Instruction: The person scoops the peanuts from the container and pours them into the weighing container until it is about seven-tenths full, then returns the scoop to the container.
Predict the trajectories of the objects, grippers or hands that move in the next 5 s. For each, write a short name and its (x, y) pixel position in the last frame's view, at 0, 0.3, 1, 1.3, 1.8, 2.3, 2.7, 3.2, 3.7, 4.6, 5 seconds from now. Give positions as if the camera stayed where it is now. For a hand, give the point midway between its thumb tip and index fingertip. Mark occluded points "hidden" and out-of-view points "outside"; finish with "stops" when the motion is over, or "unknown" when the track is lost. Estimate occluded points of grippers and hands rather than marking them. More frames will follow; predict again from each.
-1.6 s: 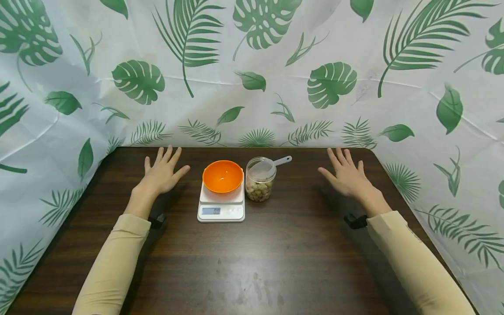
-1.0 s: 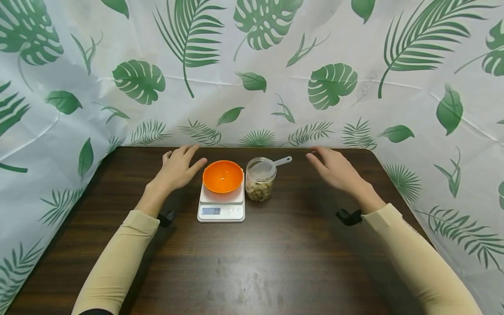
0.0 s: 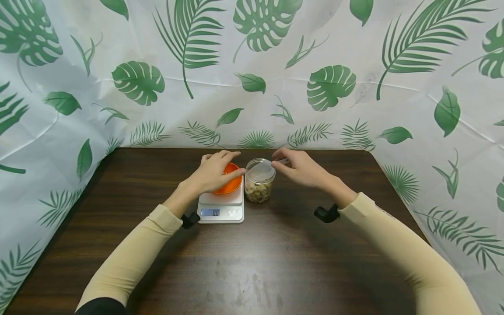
translucent plastic scoop: (266, 169) (266, 169) (266, 170) (265, 170) (265, 169) (265, 169) (267, 164) (274, 160) (272, 161) (266, 163) (266, 164)
left hand: (252, 161) (256, 164) (265, 167) (268, 168) (269, 170) stops
right hand: (280, 162) (280, 165) (280, 167) (279, 166) (278, 165) (278, 164) (282, 159) (287, 155) (283, 155) (273, 160) (274, 159)

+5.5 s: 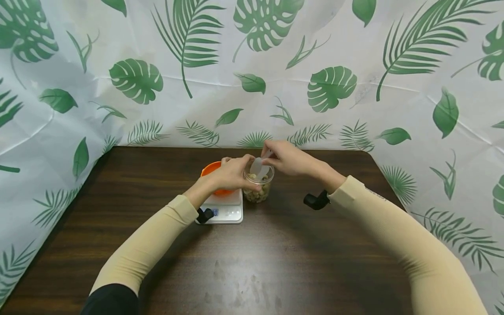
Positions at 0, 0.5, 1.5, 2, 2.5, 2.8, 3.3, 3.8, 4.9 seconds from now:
right hand: (270, 161) (270, 164) (270, 163) (274, 161) (280, 159) (283, 158) (284, 159) (287, 158) (288, 157)

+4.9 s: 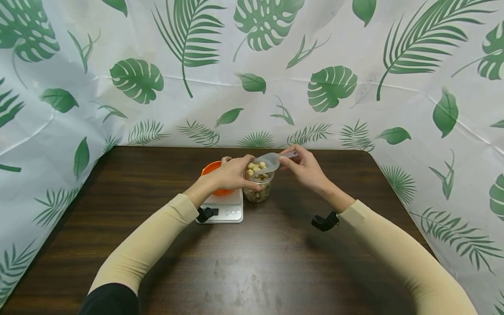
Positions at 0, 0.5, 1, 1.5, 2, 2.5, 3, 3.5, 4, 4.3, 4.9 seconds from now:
translucent plastic scoop: (270, 162) (272, 161) (275, 161) (276, 161) (276, 161) (277, 161) (277, 161) (278, 161) (275, 159) (267, 156) (255, 158)
left hand: (267, 173) (268, 173) (267, 173) (268, 174) (268, 173) (268, 172) (268, 171) (264, 170) (250, 168) (239, 170) (230, 175)
right hand: (288, 157) (292, 157) (295, 157) (299, 158) (300, 159) (300, 159) (300, 159) (301, 160) (298, 156) (289, 154) (278, 154)

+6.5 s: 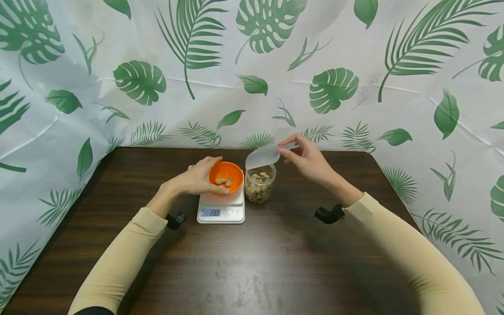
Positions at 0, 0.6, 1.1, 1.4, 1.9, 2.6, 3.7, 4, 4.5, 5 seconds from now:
translucent plastic scoop: (268, 154) (274, 154) (274, 156) (273, 157) (271, 158) (266, 164) (263, 166) (260, 167) stops
left hand: (235, 173) (250, 169) (260, 171) (261, 172) (264, 173) stops
right hand: (289, 149) (292, 148) (286, 150) (284, 150) (280, 153) (272, 161) (270, 164) stops

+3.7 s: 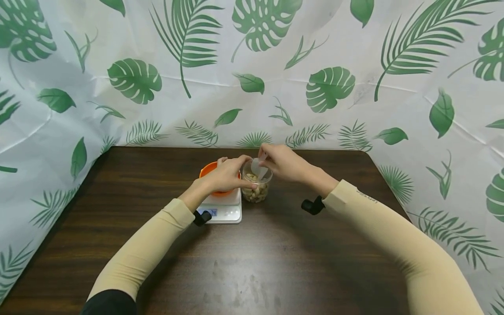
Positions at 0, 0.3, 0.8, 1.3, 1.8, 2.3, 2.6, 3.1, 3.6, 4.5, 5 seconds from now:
translucent plastic scoop: (260, 165) (257, 167) (255, 168) (255, 167) (258, 165) (259, 164) (260, 164) (263, 165) (267, 164) (271, 163) (272, 163)
right hand: (267, 163) (265, 165) (264, 165) (264, 164) (269, 160) (270, 160) (273, 158) (278, 161) (285, 161) (292, 161) (293, 160)

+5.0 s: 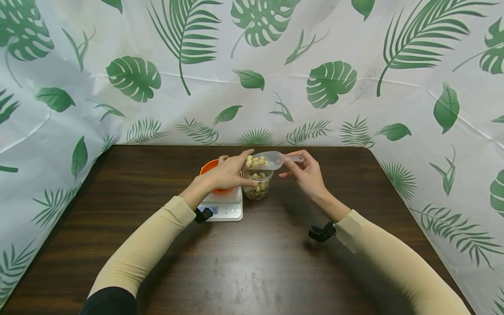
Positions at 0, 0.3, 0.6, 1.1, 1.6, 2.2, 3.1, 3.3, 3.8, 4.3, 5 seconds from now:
translucent plastic scoop: (272, 160) (273, 160) (274, 160) (275, 160) (275, 160) (271, 158) (257, 158) (253, 159) (248, 161) (250, 158) (262, 149)
left hand: (265, 166) (265, 166) (265, 166) (265, 166) (264, 166) (259, 163) (240, 166) (235, 169) (231, 174) (231, 174) (239, 171)
right hand: (294, 158) (294, 158) (295, 159) (296, 159) (298, 159) (294, 156) (280, 155) (275, 155) (268, 156) (270, 153) (284, 144)

